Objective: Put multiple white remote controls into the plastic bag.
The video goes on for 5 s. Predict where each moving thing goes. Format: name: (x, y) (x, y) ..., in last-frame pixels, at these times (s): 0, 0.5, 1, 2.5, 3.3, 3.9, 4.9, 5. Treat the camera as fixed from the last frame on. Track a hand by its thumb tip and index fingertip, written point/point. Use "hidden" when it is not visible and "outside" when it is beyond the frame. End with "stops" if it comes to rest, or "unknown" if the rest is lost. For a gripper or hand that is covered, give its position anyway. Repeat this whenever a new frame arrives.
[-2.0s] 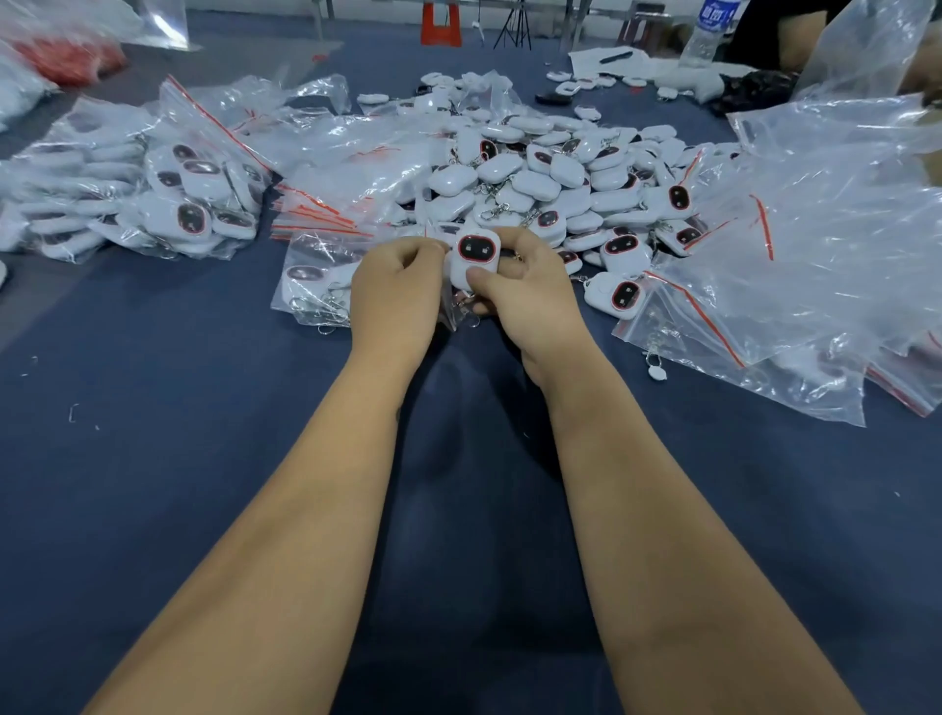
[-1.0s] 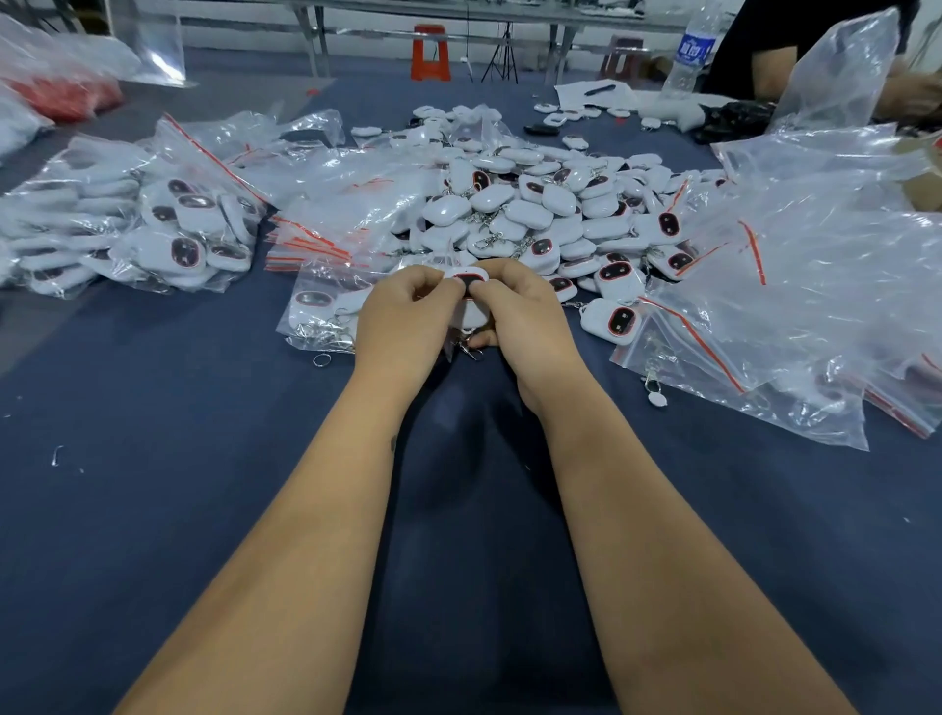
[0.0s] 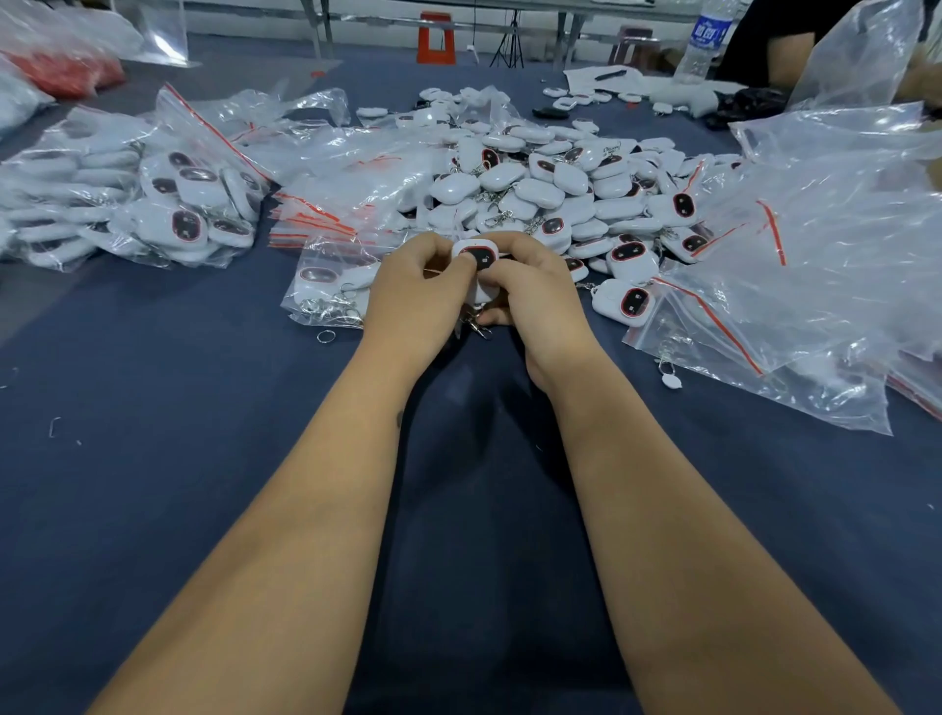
clear zip bag with red seal: (356, 284) (349, 284) (353, 285) (286, 270) (299, 275) (331, 261) stops
white keychain remote control: (474, 268) (502, 240) (499, 246) hidden hidden hidden hidden hidden
white keychain remote control: hidden hidden hidden (487, 246) (444, 243) (446, 237) (448, 246) (448, 247)
left hand: (474, 251)/(474, 265) (443, 253)/(459, 241) (463, 275)/(452, 205) (373, 256)/(383, 222) (395, 242)/(405, 253) (435, 239)/(438, 276) (437, 238)/(458, 229) (439, 243)/(458, 229)
right hand: (486, 278)/(465, 249) (493, 266)/(500, 233) (478, 261)/(497, 239) (486, 254)/(484, 272) (431, 262)/(454, 266) (439, 257)/(433, 267) (451, 243)/(440, 224) (451, 243)/(440, 225)

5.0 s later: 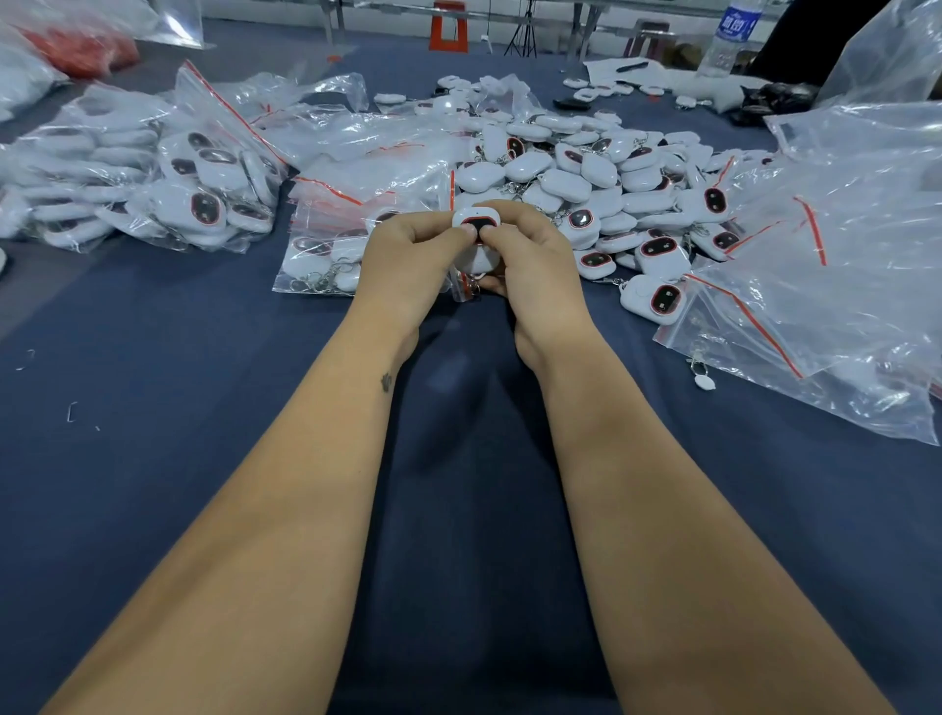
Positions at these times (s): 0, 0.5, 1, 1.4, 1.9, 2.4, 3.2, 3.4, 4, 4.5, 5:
clear zip bag with red seal: (353, 243) (354, 242) (348, 243) (333, 250) (331, 260) (318, 270) (381, 268) (375, 267) (307, 261) stops
white keychain remote control: (475, 237) (477, 240) (485, 234) (497, 199) hidden hidden hidden hidden hidden hidden hidden
white keychain remote control: (465, 268) (465, 268) (465, 268) (465, 268) (465, 268) (465, 268) (465, 268) (465, 268) (465, 268) (473, 250) (481, 232)
left hand: (466, 233)/(488, 219) (469, 232)/(489, 235) (457, 217)/(465, 241) (436, 238)/(438, 206) (458, 205)/(464, 189) (422, 169)/(422, 155) (297, 238)/(317, 206) (256, 220)/(262, 168) (393, 265)/(411, 231) (464, 226)/(481, 180) (468, 245)/(501, 211)
right hand: (478, 234)/(468, 215) (482, 237)/(470, 218) (487, 235)/(484, 212) (491, 221)/(504, 201) (462, 245)/(430, 240) (465, 256)/(434, 248) (460, 273)/(435, 276) (431, 271)/(403, 232) (497, 278)/(481, 223) (474, 233)/(467, 264) (469, 238)/(471, 219)

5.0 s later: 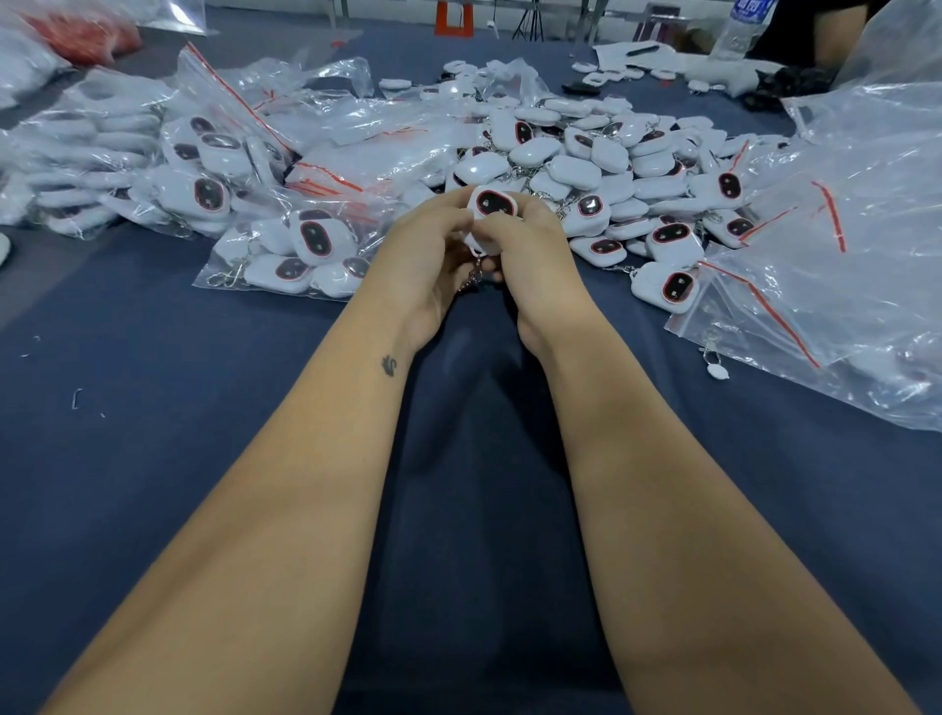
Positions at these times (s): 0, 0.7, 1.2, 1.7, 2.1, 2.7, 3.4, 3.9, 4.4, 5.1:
clear zip bag with red seal: (306, 249) (306, 249) (306, 249) (306, 249) (306, 249) (271, 245) (309, 237) (322, 243) (309, 239) (320, 244)
white keychain remote control: (490, 217) (472, 224) (472, 230) (475, 233) (473, 225) (508, 215) (462, 205) hidden hidden hidden
white keychain remote control: hidden hidden hidden hidden hidden hidden hidden (493, 227) (493, 250) (487, 235)
left hand: (476, 230)/(511, 195) (463, 223)/(486, 174) (472, 231)/(483, 187) (474, 246)/(501, 202) (468, 229)/(487, 195) (388, 207)/(387, 193) (426, 187)/(417, 160) (439, 230)/(431, 194) (415, 225)/(432, 188) (477, 256)/(484, 196)
right hand: (477, 223)/(479, 204) (460, 246)/(460, 197) (478, 240)/(466, 203) (485, 246)/(466, 210) (478, 232)/(466, 201) (516, 221)/(526, 211) (462, 225)/(486, 209) (509, 242)/(479, 213) (488, 267)/(498, 228) (483, 225)/(524, 189)

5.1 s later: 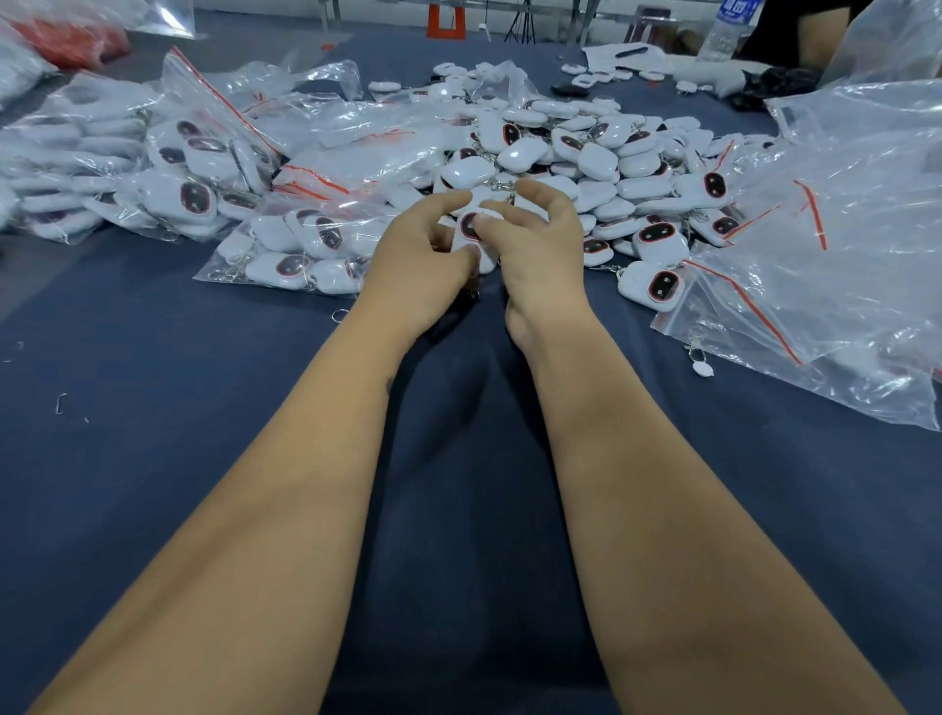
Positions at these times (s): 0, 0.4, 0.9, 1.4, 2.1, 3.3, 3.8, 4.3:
white keychain remote control: (474, 236) (466, 238) (471, 237) (470, 240) (468, 237) (468, 197) hidden hidden
left hand: (463, 257)/(470, 197) (461, 272)/(479, 187) (464, 272)/(486, 196) (463, 236)/(493, 205) (457, 237)/(474, 210) (418, 220)/(431, 215) (426, 208)/(443, 188) (370, 256)/(394, 224)
right hand: (470, 226)/(510, 190) (482, 227)/(470, 196) (483, 239)/(457, 210) (480, 246)/(457, 210) (476, 245)/(454, 209) (468, 215)/(474, 191) (434, 259)/(401, 255) (521, 269)/(541, 235)

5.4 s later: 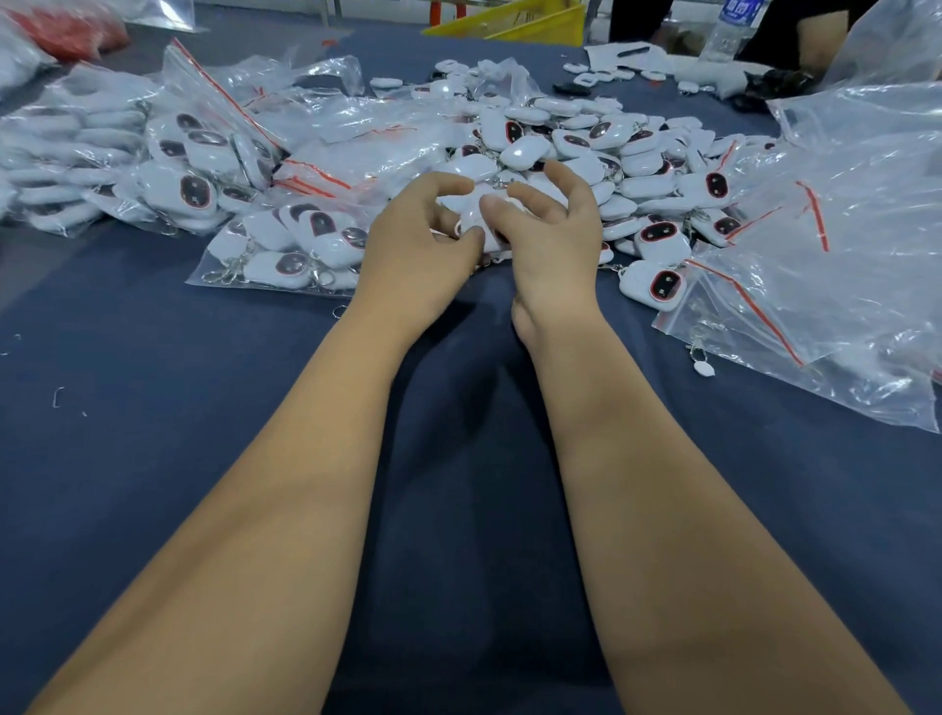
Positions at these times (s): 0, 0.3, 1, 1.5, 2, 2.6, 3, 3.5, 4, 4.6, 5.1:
white keychain remote control: (484, 215) (472, 217) (468, 229) (472, 231) (472, 232) (471, 230) (479, 212) (485, 195) (454, 208) hidden hidden
left hand: (472, 228)/(478, 186) (467, 250)/(470, 223) (458, 256)/(485, 196) (463, 230)/(490, 203) (463, 224)/(485, 206) (458, 229)/(481, 207) (458, 217)/(473, 175) (401, 246)/(393, 199) (417, 187)/(413, 159) (446, 231)/(451, 194) (427, 224)/(444, 203)
right hand: (486, 206)/(536, 172) (512, 184)/(493, 190) (479, 231)/(456, 217) (472, 226)/(459, 224) (475, 227)/(457, 219) (476, 231)/(457, 223) (472, 212)/(466, 203) (493, 200)/(498, 193) (449, 232)/(464, 210) (521, 255)/(499, 215) (496, 265)/(485, 225)

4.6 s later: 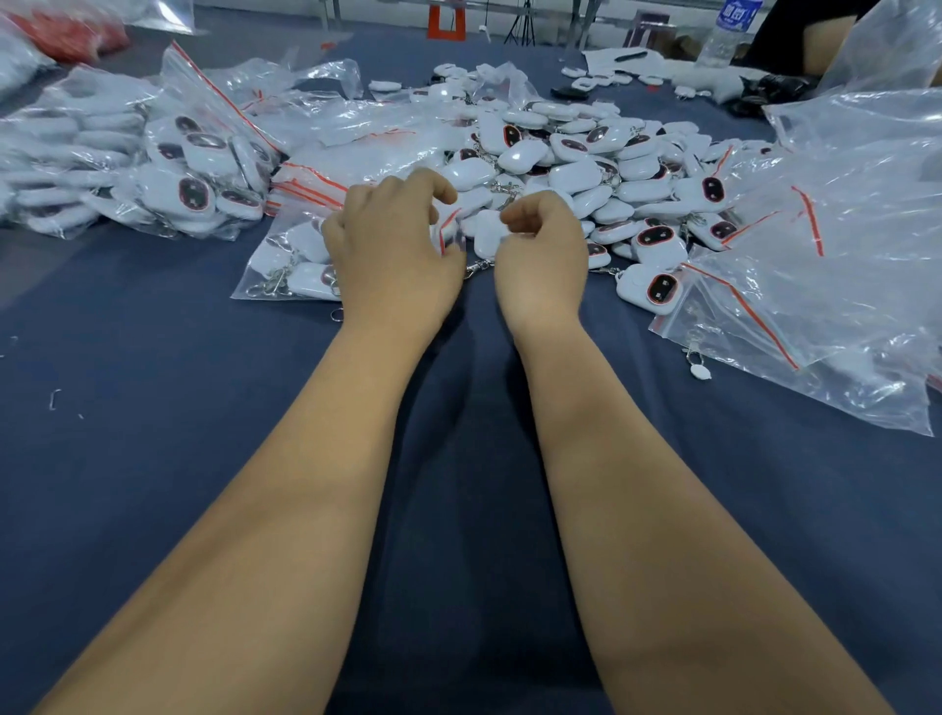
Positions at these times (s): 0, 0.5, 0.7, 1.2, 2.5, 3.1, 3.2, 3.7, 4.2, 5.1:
clear zip bag with red seal: (312, 254) (303, 256) (303, 256) (303, 256) (303, 256) (303, 256) (303, 256) (303, 256) (277, 257) (405, 247)
white keychain remote control: (490, 234) (486, 238) (493, 227) (466, 215) (469, 229) (465, 233) (465, 232) (466, 216) (476, 201) hidden
left hand: (444, 234)/(448, 197) (425, 227)/(441, 206) (457, 234)/(477, 203) (461, 231)/(461, 179) (473, 250)/(483, 205) (456, 237)/(477, 215) (458, 235)/(477, 215) (457, 220)/(471, 190) (406, 236)/(383, 222) (349, 201)/(359, 207)
right hand: (519, 258)/(497, 218) (494, 268)/(483, 228) (481, 230)/(496, 206) (503, 244)/(475, 208) (468, 230)/(459, 219) (468, 237)/(454, 226) (467, 237)/(454, 226) (467, 219)/(464, 208) (477, 213)/(493, 200) (452, 219)/(440, 222)

